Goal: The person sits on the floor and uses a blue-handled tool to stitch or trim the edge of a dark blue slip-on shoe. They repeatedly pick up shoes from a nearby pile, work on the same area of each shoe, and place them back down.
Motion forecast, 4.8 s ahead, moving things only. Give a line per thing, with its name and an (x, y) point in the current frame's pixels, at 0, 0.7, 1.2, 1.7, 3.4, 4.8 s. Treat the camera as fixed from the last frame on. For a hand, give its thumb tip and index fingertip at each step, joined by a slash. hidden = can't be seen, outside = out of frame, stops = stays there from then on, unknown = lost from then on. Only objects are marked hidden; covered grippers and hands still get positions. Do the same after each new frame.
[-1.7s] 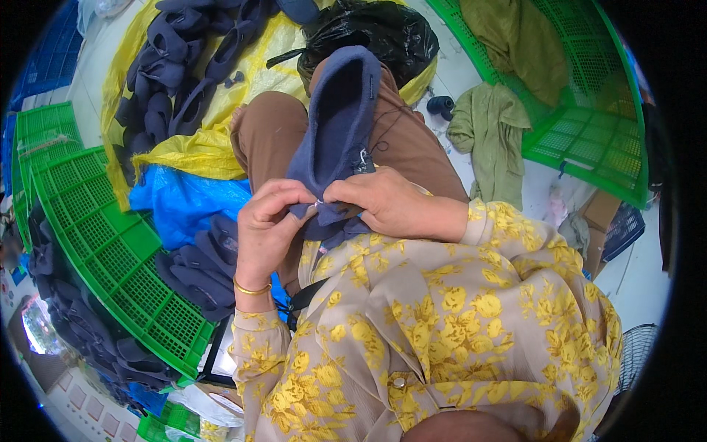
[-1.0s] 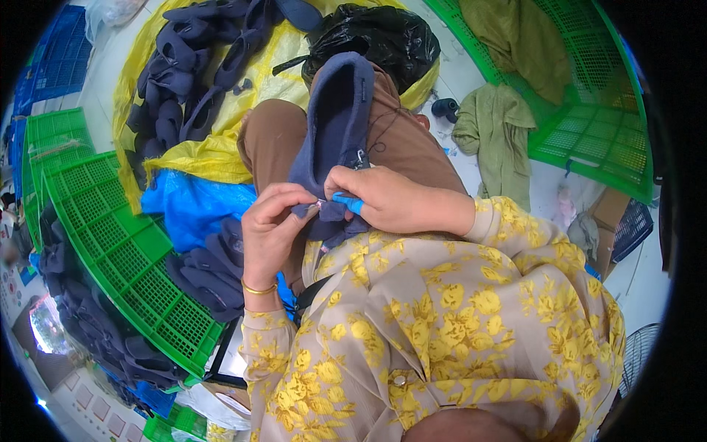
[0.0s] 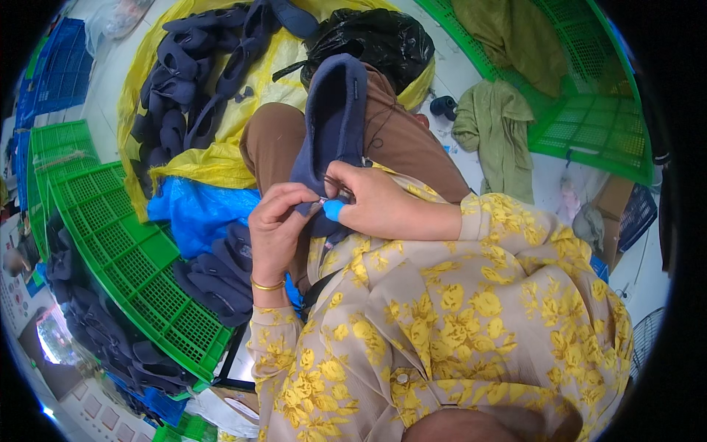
small dark metal thread snips: (345, 194) (355, 163) (480, 78) hidden (348, 190) (352, 193)
right hand: (332, 207)/(336, 188) (341, 207)/(321, 201) (470, 82)/(462, 79) unknown

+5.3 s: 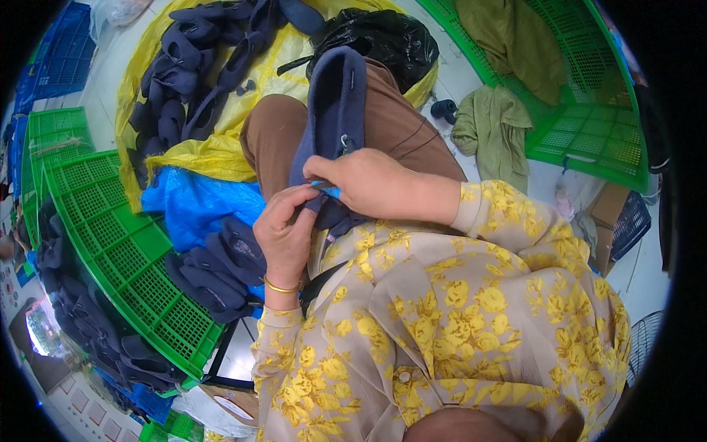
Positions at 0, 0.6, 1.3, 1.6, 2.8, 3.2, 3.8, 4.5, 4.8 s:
dark blue slip-on shoe with bow: (333, 130) (332, 116) (333, 132) (334, 132) (331, 131) (330, 129) (324, 116) (330, 111) (331, 106)
small dark metal thread snips: (327, 182) (368, 143) (346, 192) (343, 191) (332, 189) (340, 184) hidden hidden hidden
left hand: (309, 204)/(310, 193) (310, 200)/(310, 188) (312, 199)/(310, 188) (311, 198)/(310, 190) (314, 205)/(318, 197) (312, 204)/(314, 192) (312, 207)/(318, 198) (314, 191)/(314, 182) (315, 190)/(310, 178)
right hand: (336, 188)/(320, 173) (341, 164)/(320, 150) (359, 197)/(348, 195) (356, 197)/(352, 196) (348, 193)/(338, 186) (348, 195)/(344, 183) (325, 189)/(314, 173) (312, 175)/(307, 170) (318, 171)/(313, 162)

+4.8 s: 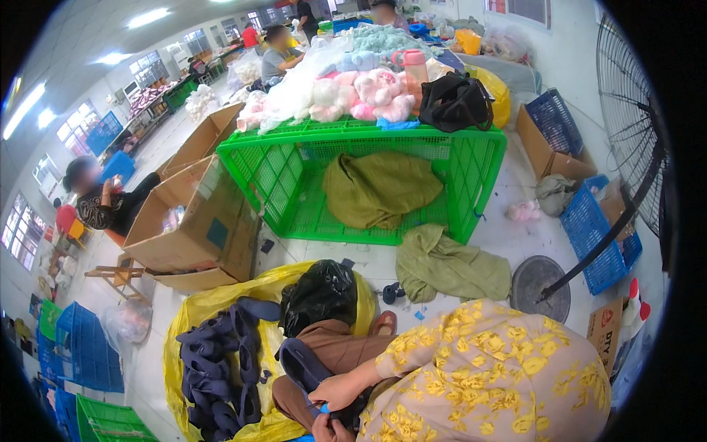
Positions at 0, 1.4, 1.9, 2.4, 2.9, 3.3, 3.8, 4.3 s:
dark blue slip-on shoe with bow: (307, 373) (288, 391) (329, 389) (325, 406) (334, 398) stops
small dark metal thread snips: hidden (322, 377) (349, 357) (351, 357) (361, 350) (359, 353) (357, 357) (354, 361)
left hand: (333, 418)/(324, 414) (302, 411)/(297, 406) (333, 398)/(327, 393) (295, 385)/(298, 383) (312, 385)/(312, 382) (324, 383)/(311, 377) (319, 382)/(307, 376) (314, 384)/(305, 379)
right hand: (327, 408)/(322, 405) (311, 393)/(310, 392) (341, 369)/(342, 371) (344, 370)/(345, 371) (353, 363)/(354, 363) (437, 277)/(438, 278) (481, 240)/(479, 237) (345, 378)/(357, 382)

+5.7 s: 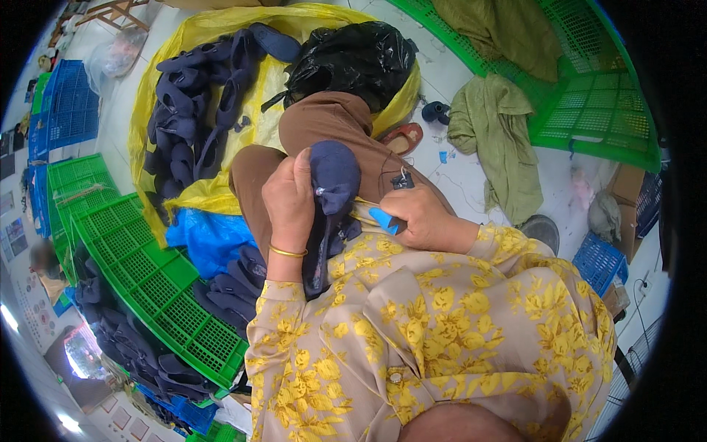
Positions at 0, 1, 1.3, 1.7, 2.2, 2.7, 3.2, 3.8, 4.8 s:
dark blue slip-on shoe with bow: (328, 212) (320, 210) (316, 213) (316, 214) (312, 218) (314, 219) (316, 218) (322, 217) (316, 196)
small dark metal thread snips: (400, 190) (377, 188) (355, 194) (347, 193) (346, 190) (348, 189) (343, 185) (333, 180) hidden
sewing needle with dark thread: (363, 203) (343, 187) (327, 195) (325, 194) (322, 192) (324, 190) hidden hidden hidden
left hand: (303, 156)/(303, 166) (306, 186)/(301, 181) (298, 184)/(305, 183) (297, 184)/(305, 182) (299, 187)/(304, 185) (299, 186)/(307, 186) (305, 185)/(312, 186) (317, 185)/(321, 181) (311, 169)/(307, 167)
right hand: (387, 226)/(389, 219) (358, 196)/(357, 191) (337, 201)/(337, 202) (334, 199)/(334, 199) (335, 198)/(329, 192) (341, 195)/(333, 189) (340, 194)/(332, 182) (329, 188)/(321, 174) unknown

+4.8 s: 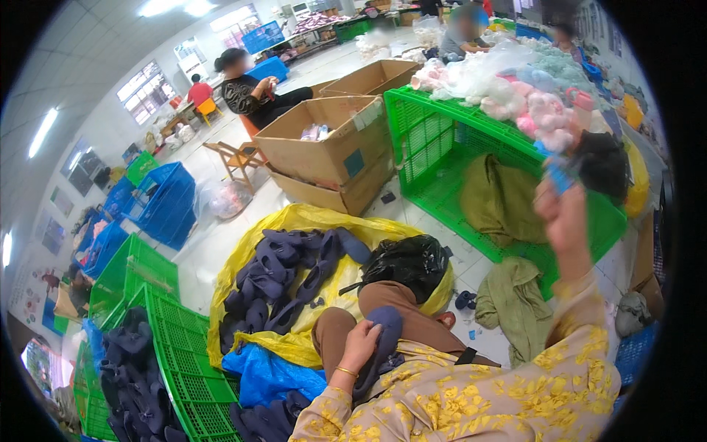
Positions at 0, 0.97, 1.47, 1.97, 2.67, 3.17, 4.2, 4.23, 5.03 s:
small dark metal thread snips: hidden hidden hidden (387, 339) (431, 293) (387, 333) (516, 294) (525, 294) (502, 293)
left hand: (379, 326)/(376, 327) (390, 323)/(382, 323) (380, 337)/(378, 337) (372, 343)/(373, 343) (369, 339)/(370, 341) (368, 338)/(370, 339) (367, 338)/(369, 338) (367, 338)/(369, 338) (386, 339)/(372, 342)

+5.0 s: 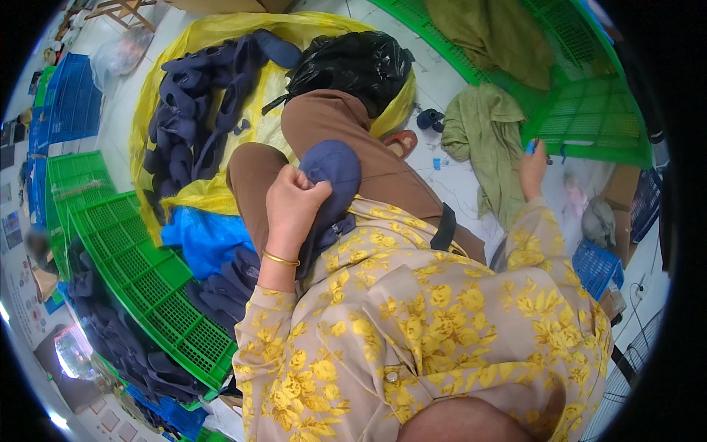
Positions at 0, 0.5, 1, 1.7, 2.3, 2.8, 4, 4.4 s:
dark blue slip-on shoe with bow: (328, 201) (325, 202) (314, 189) (307, 190) (322, 192) (322, 195) (321, 197) (319, 201)
small dark metal thread snips: (482, 132) (462, 126) (386, 207) (343, 192) (409, 111) (558, 122) (363, 165) (332, 183)
left hand: (322, 186)/(302, 191) (313, 187)/(307, 185) (347, 199)/(347, 210) (328, 215)/(331, 215) (317, 197)/(316, 192) (313, 188)/(310, 185) (309, 182)/(312, 184) (312, 180)/(315, 185)
right hand: (531, 148)/(533, 138) (450, 131)/(446, 117) (368, 221)/(362, 215) (347, 196)/(332, 194) (397, 108)/(390, 102) (551, 109)/(551, 107) (369, 179)/(366, 163) (352, 193)/(349, 183)

